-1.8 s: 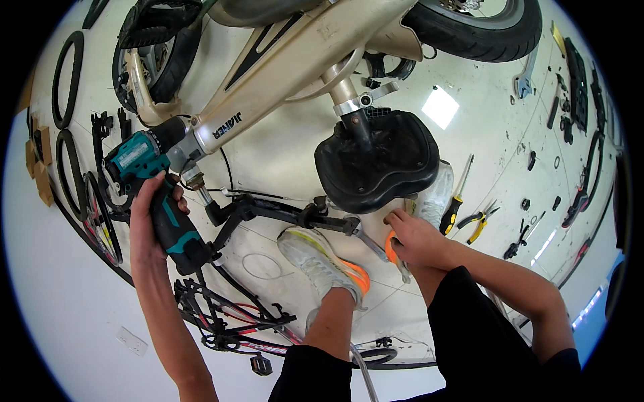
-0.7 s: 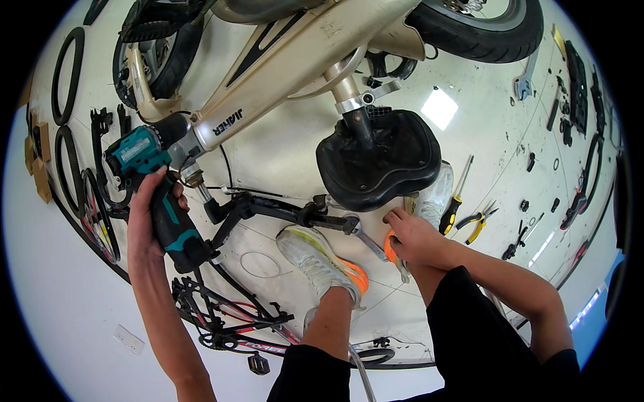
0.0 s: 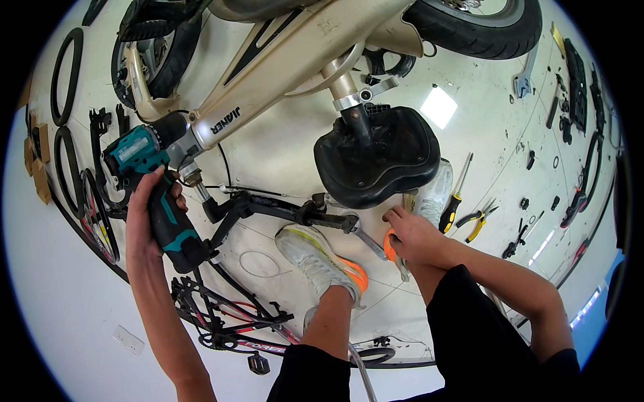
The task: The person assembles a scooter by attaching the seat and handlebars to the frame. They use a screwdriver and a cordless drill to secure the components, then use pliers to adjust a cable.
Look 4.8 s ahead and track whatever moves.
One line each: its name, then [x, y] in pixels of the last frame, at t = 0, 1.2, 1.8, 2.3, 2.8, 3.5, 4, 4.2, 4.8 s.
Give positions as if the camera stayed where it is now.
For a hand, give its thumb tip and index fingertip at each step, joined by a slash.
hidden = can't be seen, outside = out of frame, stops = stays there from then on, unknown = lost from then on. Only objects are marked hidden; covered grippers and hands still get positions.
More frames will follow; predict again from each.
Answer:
left hand: [158, 168]/[174, 176] [159, 171]/[175, 178] [159, 182]/[168, 171] [162, 182]/[170, 175] [165, 182]/[172, 173] [157, 180]/[166, 170] [162, 182]/[170, 173] stops

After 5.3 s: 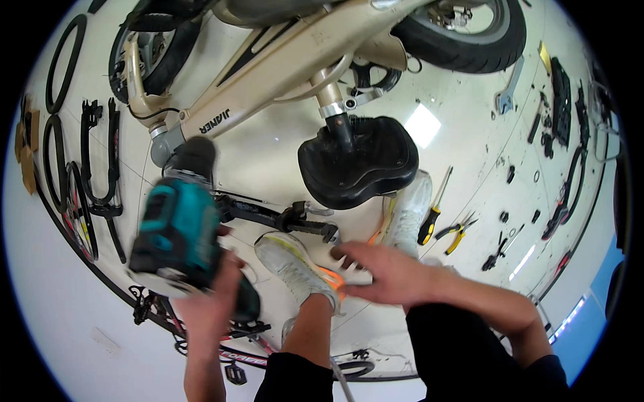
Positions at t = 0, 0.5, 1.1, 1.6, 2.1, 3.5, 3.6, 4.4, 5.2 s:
teal and black cordless drill: [184, 229] [471, 259] [454, 134] [405, 146] [374, 162] [381, 173] [388, 170] [414, 160] [480, 157]
silver adjustable wrench: [334, 239] [334, 239] [334, 239] [334, 239] [334, 239] [334, 239] [334, 239] [334, 239] [345, 249]
left hand: [229, 251]/[215, 231] [447, 310]/[415, 231] [381, 200]/[354, 173] [396, 194]/[367, 172] [393, 194]/[364, 171] [392, 191]/[366, 169] [394, 187]/[368, 165] [400, 193]/[372, 167] [344, 237]/[319, 232]
right hand: [346, 293]/[337, 252] [423, 308]/[393, 213] [498, 194]/[447, 165] [461, 186]/[426, 165] [405, 194]/[404, 157] [414, 193]/[409, 182] [419, 186]/[413, 175] [432, 189]/[425, 167] [471, 167]/[486, 158]

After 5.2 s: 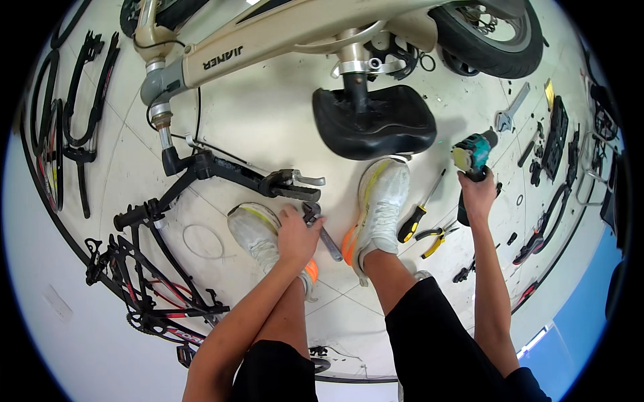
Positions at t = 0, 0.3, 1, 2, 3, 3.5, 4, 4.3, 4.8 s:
teal and black cordless drill: [474, 163] [456, 154] [434, 179] stops
silver adjustable wrench: [324, 234] [324, 236] [324, 255] [415, 84] [407, 81] [411, 84] [405, 87] stops
left hand: [324, 221]/[299, 213] [322, 217]/[303, 214] [315, 247]/[310, 243] [250, 172]/[253, 156] [250, 167]/[254, 155] [256, 173]/[255, 167] stops
right hand: [463, 172]/[478, 167] [447, 161]/[463, 161] [435, 182]/[453, 138] [401, 92]/[428, 96] [416, 79]/[429, 84] [420, 82]/[426, 85] [411, 87]/[419, 93] [395, 86]/[417, 86] [395, 82]/[416, 87]

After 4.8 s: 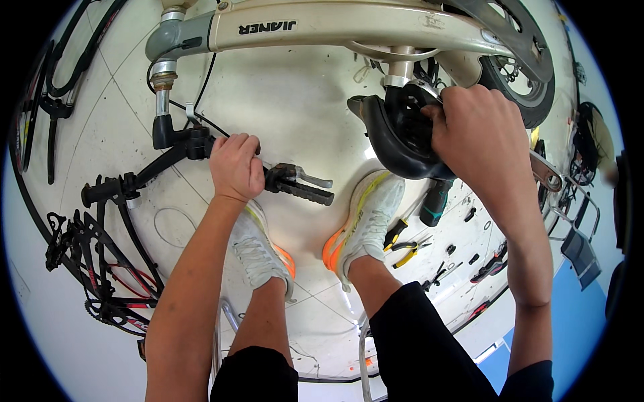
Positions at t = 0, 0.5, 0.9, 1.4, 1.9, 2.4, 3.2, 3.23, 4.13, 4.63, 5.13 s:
silver adjustable wrench: [455, 121] [453, 123] [454, 121] [480, 135] [485, 129] [461, 114] [454, 112] [454, 112] [451, 110] [452, 117] [451, 126]
left hand: [255, 160]/[253, 155] [255, 160]/[254, 154] [256, 158]/[255, 154] [256, 158]/[255, 154] [262, 156]/[259, 152] [265, 156]/[260, 152] [269, 157]/[264, 151] [269, 157]/[264, 151] [273, 153]/[269, 148] [272, 155]/[268, 149] [269, 164]/[262, 159]
right hand: [441, 109]/[456, 118] [436, 119]/[456, 126] [436, 118]/[458, 127] [441, 117]/[454, 122] [448, 128]/[453, 128] [438, 112]/[460, 120] [440, 119]/[454, 114] [439, 117]/[455, 115] [425, 103]/[453, 119] [439, 125]/[450, 124] [437, 135]/[438, 128]

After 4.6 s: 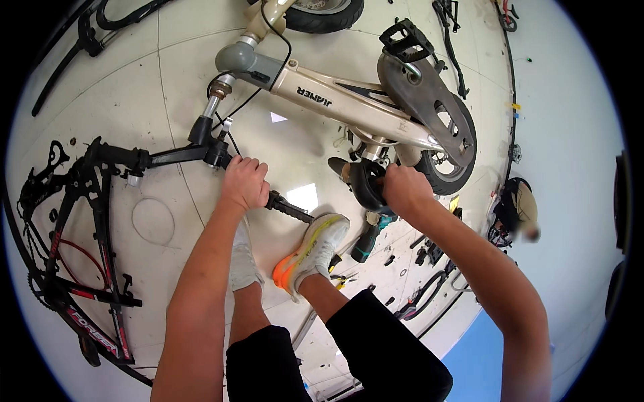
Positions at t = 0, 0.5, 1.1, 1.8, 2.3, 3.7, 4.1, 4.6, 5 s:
silver adjustable wrench: [397, 182] [395, 188] [419, 226] [359, 275] [365, 274] stops
yellow and black needle-nose pliers: [339, 281] [339, 281] [339, 281] [339, 281] [343, 277] [402, 185] stops
left hand: [262, 182]/[260, 177] [257, 188]/[253, 183] [247, 185]/[244, 179] [235, 170]/[230, 165] [247, 179]/[241, 175] [253, 181]/[252, 176] stops
right hand: [388, 186]/[394, 186] [385, 191]/[386, 187] [406, 230]/[407, 232] [359, 268]/[358, 275] [327, 272]/[326, 285] [410, 211]/[419, 187] stops

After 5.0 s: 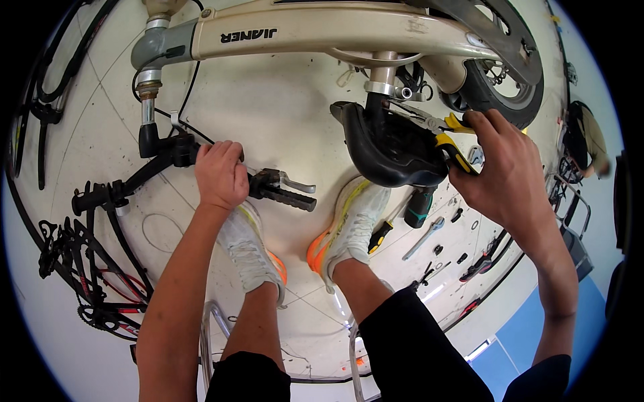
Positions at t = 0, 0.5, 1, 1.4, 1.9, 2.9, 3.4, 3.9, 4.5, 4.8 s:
left hand: [239, 165]/[237, 159] [239, 165]/[237, 159] [239, 164]/[237, 160] [251, 162]/[246, 157] [254, 163]/[250, 159] [236, 167]/[239, 147] unknown
right hand: [463, 165]/[471, 122] [461, 164]/[472, 125] [474, 159]/[475, 129] [467, 155]/[470, 134] [475, 159]/[481, 146] unknown

